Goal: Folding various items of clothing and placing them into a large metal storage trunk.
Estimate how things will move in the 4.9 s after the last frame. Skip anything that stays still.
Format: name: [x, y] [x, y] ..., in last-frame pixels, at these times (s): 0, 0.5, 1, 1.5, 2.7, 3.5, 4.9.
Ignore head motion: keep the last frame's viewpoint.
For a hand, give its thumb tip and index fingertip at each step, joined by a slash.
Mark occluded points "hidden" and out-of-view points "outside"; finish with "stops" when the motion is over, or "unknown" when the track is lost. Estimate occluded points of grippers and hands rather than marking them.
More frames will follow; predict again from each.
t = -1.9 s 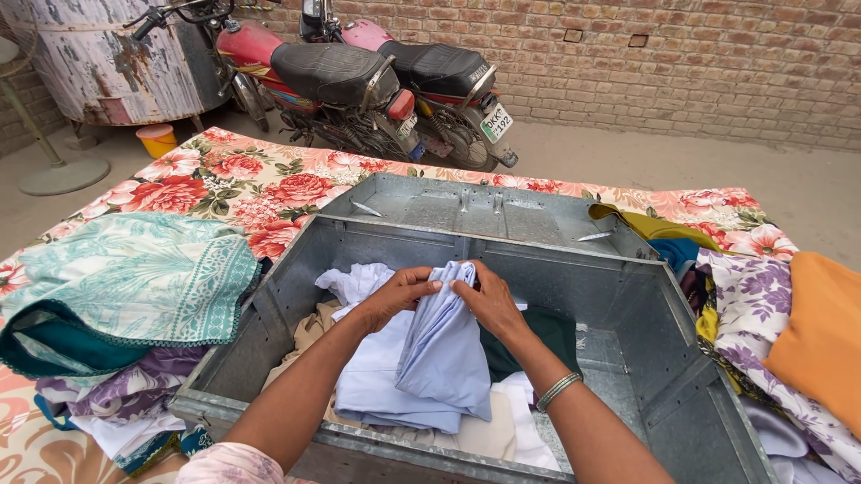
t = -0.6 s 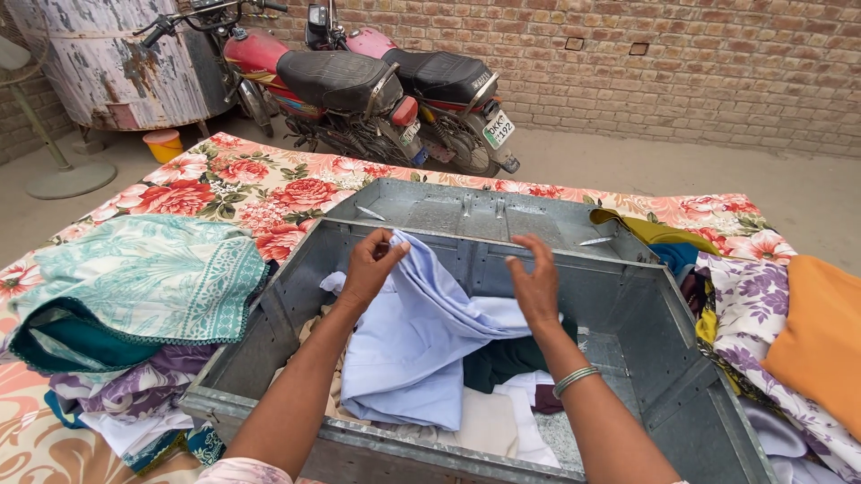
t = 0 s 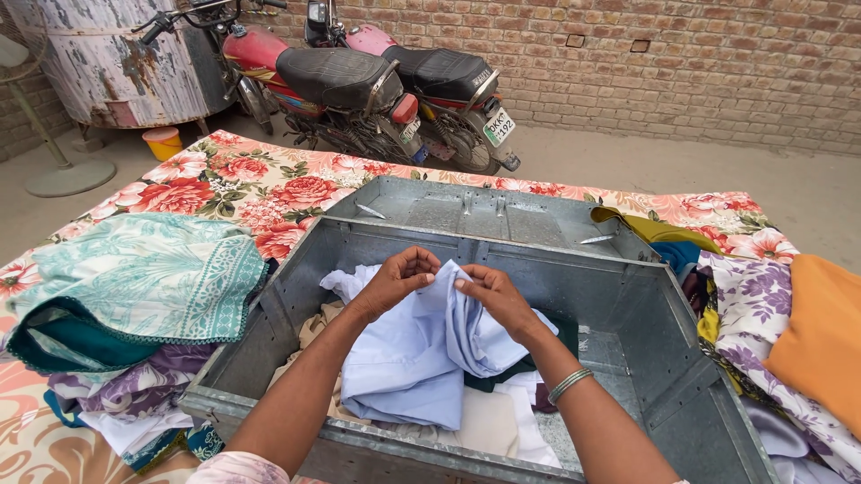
light blue shirt: [428, 343] [434, 328] [425, 310] [402, 327] [447, 323] [439, 340] [437, 315]
left hand: [435, 279]/[436, 267] [435, 271]/[435, 285] [369, 226]/[379, 231] [341, 217]/[352, 220] [326, 228]/[306, 226] [420, 304]/[415, 299] [388, 293]/[401, 248]
right hand: [455, 285]/[447, 278] [519, 246]/[510, 235] [530, 237]/[525, 237] [562, 233]/[561, 232] [600, 297]/[592, 272] [450, 341]/[440, 290] [463, 363]/[453, 312]

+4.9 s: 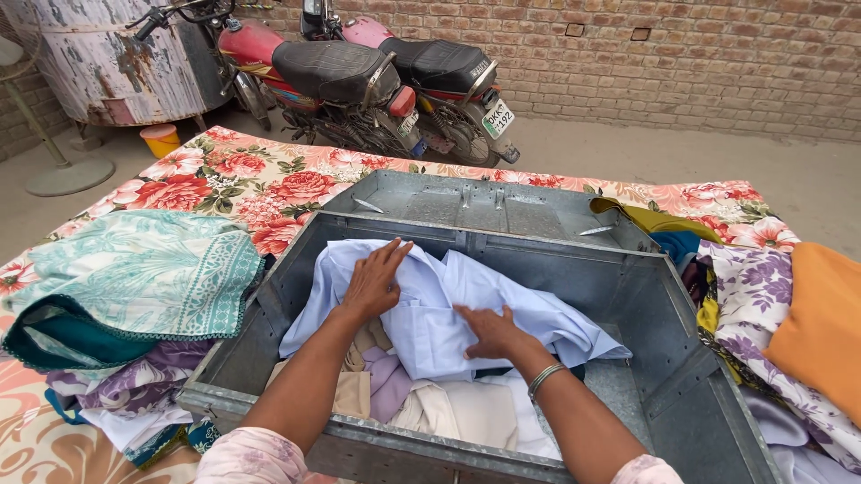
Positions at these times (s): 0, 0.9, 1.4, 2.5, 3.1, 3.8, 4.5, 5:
light blue shirt: [441, 307] [459, 294] [447, 330] [448, 334] [445, 353] [448, 351] [456, 322] [461, 339]
left hand: [393, 285]/[405, 240] [303, 236]/[314, 234] [419, 278]/[413, 273] [353, 222]/[380, 229] [405, 342]/[411, 305] [448, 330]/[440, 278] [352, 245]/[349, 223] [371, 251]/[368, 230]
right hand: [468, 354]/[457, 303] [598, 307]/[597, 294] [474, 348]/[469, 321] [487, 359]/[490, 304] [467, 352]/[456, 314] [484, 274]/[493, 266] [573, 222]/[590, 238] [566, 245]/[596, 226]

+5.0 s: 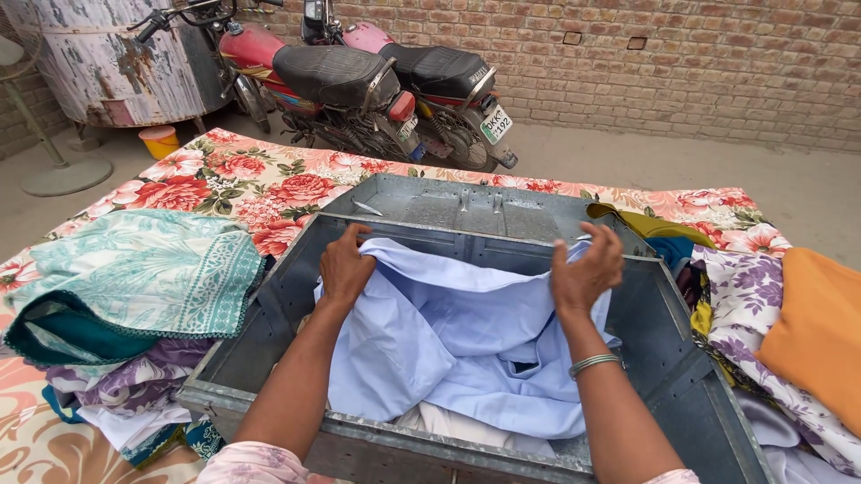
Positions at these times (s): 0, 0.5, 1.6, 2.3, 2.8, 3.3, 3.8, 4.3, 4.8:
light blue shirt: [455, 336] [454, 346] [462, 335] [472, 323] [476, 335] [474, 333] [469, 328] stops
left hand: [366, 250]/[363, 229] [395, 268]/[407, 245] [396, 238]/[395, 230] [396, 236]/[394, 202] [413, 241]/[418, 221] [401, 248]/[421, 232] [414, 239]/[412, 255] [405, 235]/[415, 247] [421, 244]/[424, 245]
right hand: [557, 244]/[586, 227] [471, 266]/[471, 260] [456, 262]/[451, 255] [490, 257]/[509, 254] [513, 275]/[524, 244] [518, 285]/[518, 241] [522, 259]/[513, 290] [521, 262]/[509, 282] [517, 264]/[506, 265]

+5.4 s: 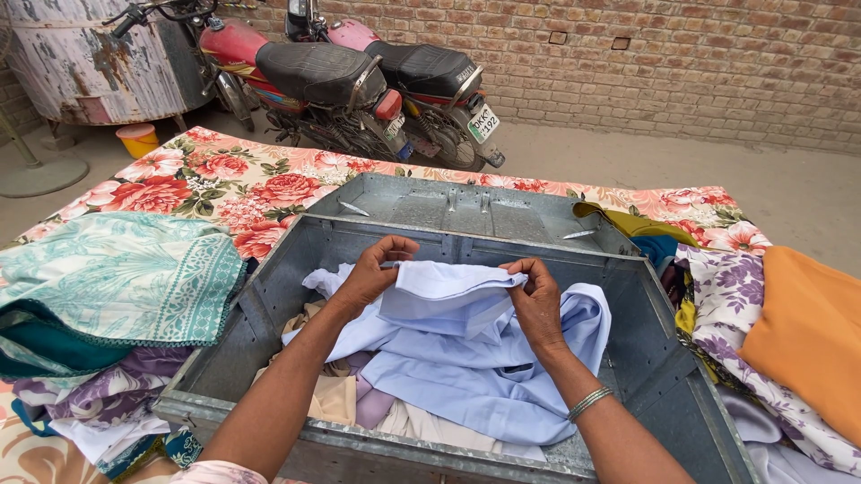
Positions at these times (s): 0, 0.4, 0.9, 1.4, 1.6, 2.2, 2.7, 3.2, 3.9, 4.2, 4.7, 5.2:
light blue shirt: [457, 343] [458, 336] [457, 341] [456, 351] [456, 340] [458, 350] [454, 346] [427, 323] [453, 347] [440, 307] [437, 286] [448, 332]
left hand: [412, 266]/[413, 256] [396, 240]/[407, 255] [423, 269]/[394, 213] [435, 288]/[445, 278] [389, 242]/[390, 237] [424, 276]/[409, 222] [404, 258]/[397, 250] [275, 216]/[274, 219] [429, 266]/[418, 264] [328, 217]/[322, 223] [276, 221]/[264, 210] [430, 283]/[429, 247]
right hand: [505, 275]/[508, 275] [506, 268]/[497, 284] [484, 278]/[481, 276] [459, 302]/[458, 274] [464, 312]/[470, 267] [461, 300]/[465, 291] [459, 305]/[461, 271] [510, 286]/[508, 277] [497, 286]/[495, 271] [528, 282]/[523, 243] [558, 246]/[593, 218] [489, 305]/[478, 305]

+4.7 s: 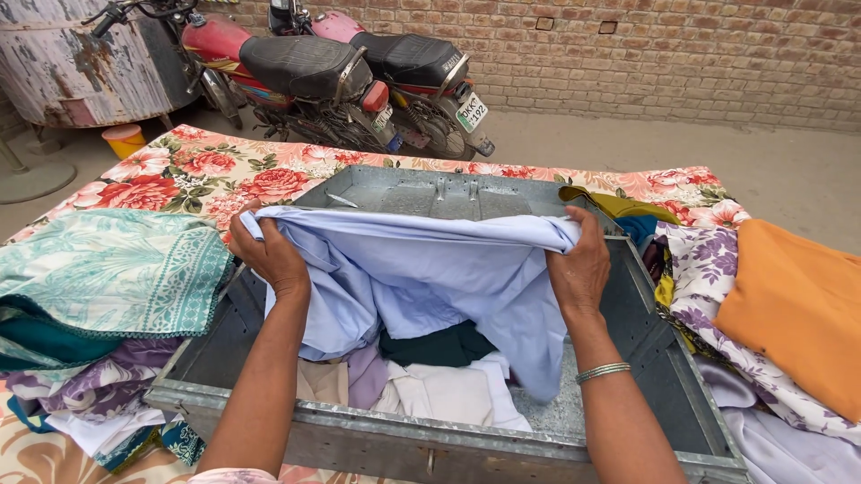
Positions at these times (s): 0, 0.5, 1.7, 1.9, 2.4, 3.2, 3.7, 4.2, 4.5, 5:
light blue shirt: [424, 276] [437, 320] [395, 306] [393, 302] [402, 299] [400, 301] [409, 306] [408, 322] [402, 299] [405, 299]
left hand: [263, 217]/[250, 206] [417, 272]/[415, 238] [365, 238]/[360, 246] [367, 234]/[367, 241] [391, 254]/[373, 220] [389, 250]/[386, 246] [404, 266]/[398, 252] [433, 288]/[429, 280] [393, 245]/[391, 236] [395, 247]/[389, 239]
right hand: [541, 233]/[574, 204] [477, 293]/[466, 293] [428, 336]/[445, 309] [446, 330]/[454, 319] [471, 266]/[475, 271] [474, 279]/[475, 272] [473, 268]/[477, 268] [442, 299]/[444, 284] [467, 276]/[471, 265] [471, 267]/[472, 260]

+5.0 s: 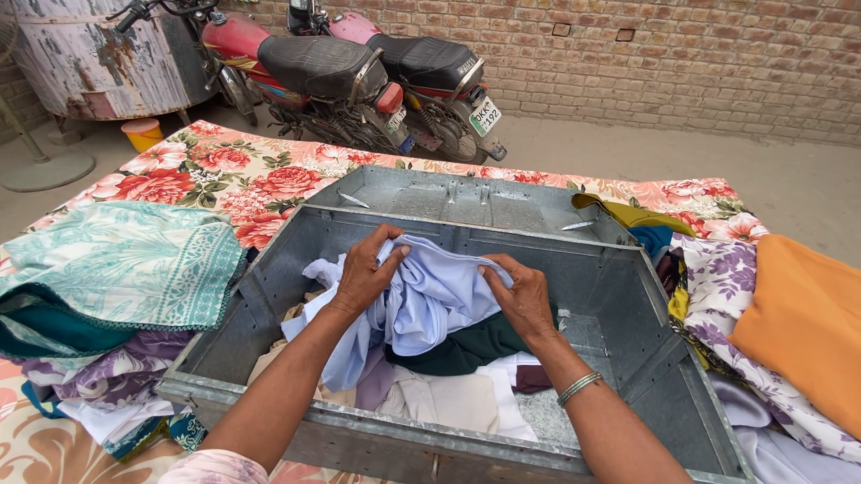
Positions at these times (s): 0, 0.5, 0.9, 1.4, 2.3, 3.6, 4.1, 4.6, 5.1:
light blue shirt: [414, 298] [403, 303] [395, 289] [419, 277] [381, 247] [420, 305] [395, 267] [447, 175] [433, 274]
left hand: [406, 247]/[401, 238] [407, 250]/[402, 240] [332, 218]/[353, 215] [351, 211]/[349, 204] [313, 200]/[331, 189] [438, 300]/[413, 223] [369, 217]/[367, 208] [416, 109]/[418, 93] [361, 203]/[347, 190]
right hand: [481, 269]/[483, 262] [458, 290]/[474, 233] [440, 343]/[460, 273] [506, 235]/[490, 233] [459, 296]/[501, 220] [461, 267]/[455, 264] [470, 277]/[469, 243] [456, 314]/[464, 271] [528, 242]/[513, 244]

